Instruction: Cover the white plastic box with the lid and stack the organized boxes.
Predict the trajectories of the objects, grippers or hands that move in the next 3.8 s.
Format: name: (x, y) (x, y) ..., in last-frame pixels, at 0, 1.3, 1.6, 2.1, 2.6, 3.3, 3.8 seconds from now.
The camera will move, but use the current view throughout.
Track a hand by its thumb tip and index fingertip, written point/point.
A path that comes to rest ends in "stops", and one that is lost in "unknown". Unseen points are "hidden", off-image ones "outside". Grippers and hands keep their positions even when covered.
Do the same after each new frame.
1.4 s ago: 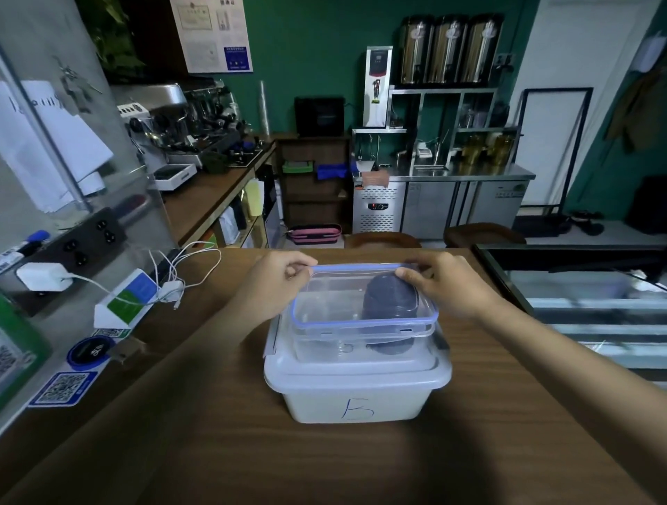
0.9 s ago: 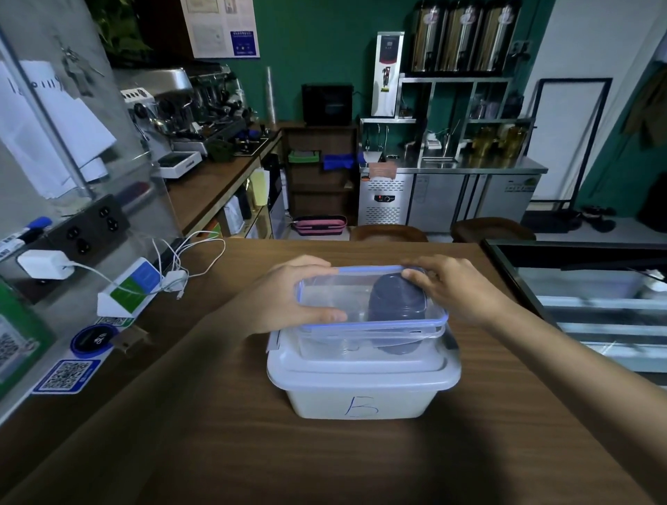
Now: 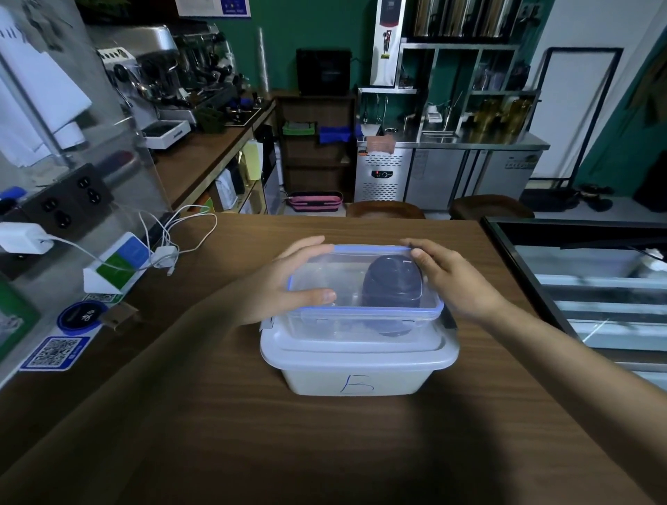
left hand: (336, 297)/(339, 250) (316, 279)/(306, 244) (335, 282)/(313, 242) (353, 335)/(332, 251) (339, 327)/(340, 255) (336, 328)/(351, 240) (347, 323)/(336, 245)
right hand: (412, 250)/(398, 242) (428, 266)/(414, 275) (411, 264)/(406, 255) (383, 340)/(405, 247) (392, 338)/(393, 239) (391, 332)/(380, 239) (372, 323)/(383, 243)

